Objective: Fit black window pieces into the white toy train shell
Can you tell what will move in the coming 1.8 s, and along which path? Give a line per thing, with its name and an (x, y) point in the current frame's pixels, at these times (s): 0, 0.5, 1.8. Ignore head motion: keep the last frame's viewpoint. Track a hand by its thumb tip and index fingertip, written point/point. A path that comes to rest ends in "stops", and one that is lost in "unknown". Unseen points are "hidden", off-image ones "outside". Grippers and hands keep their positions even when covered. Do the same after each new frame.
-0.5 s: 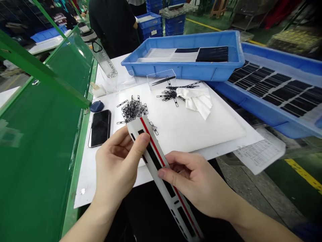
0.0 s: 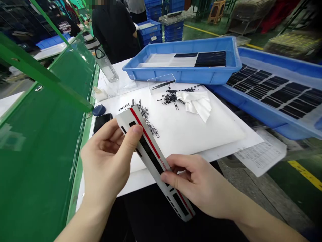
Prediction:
white toy train shell with red stripe: (156, 163) (151, 157) (178, 151)
left hand: (139, 123)/(138, 119) (131, 118)/(131, 116) (130, 152)/(146, 155)
right hand: (160, 175)/(173, 185) (161, 175)/(161, 179) (211, 152)/(191, 149)

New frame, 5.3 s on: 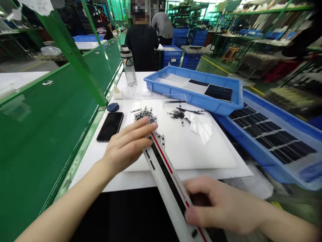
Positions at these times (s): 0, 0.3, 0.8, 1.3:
white toy train shell with red stripe: (170, 185) (190, 152) (211, 137) (215, 156)
left hand: (148, 142)/(153, 144) (151, 127)/(153, 113) (151, 163)/(158, 145) (133, 182)/(145, 176)
right hand: (182, 228)/(186, 223) (191, 151)/(187, 154) (212, 138)/(204, 137) (209, 161)/(196, 143)

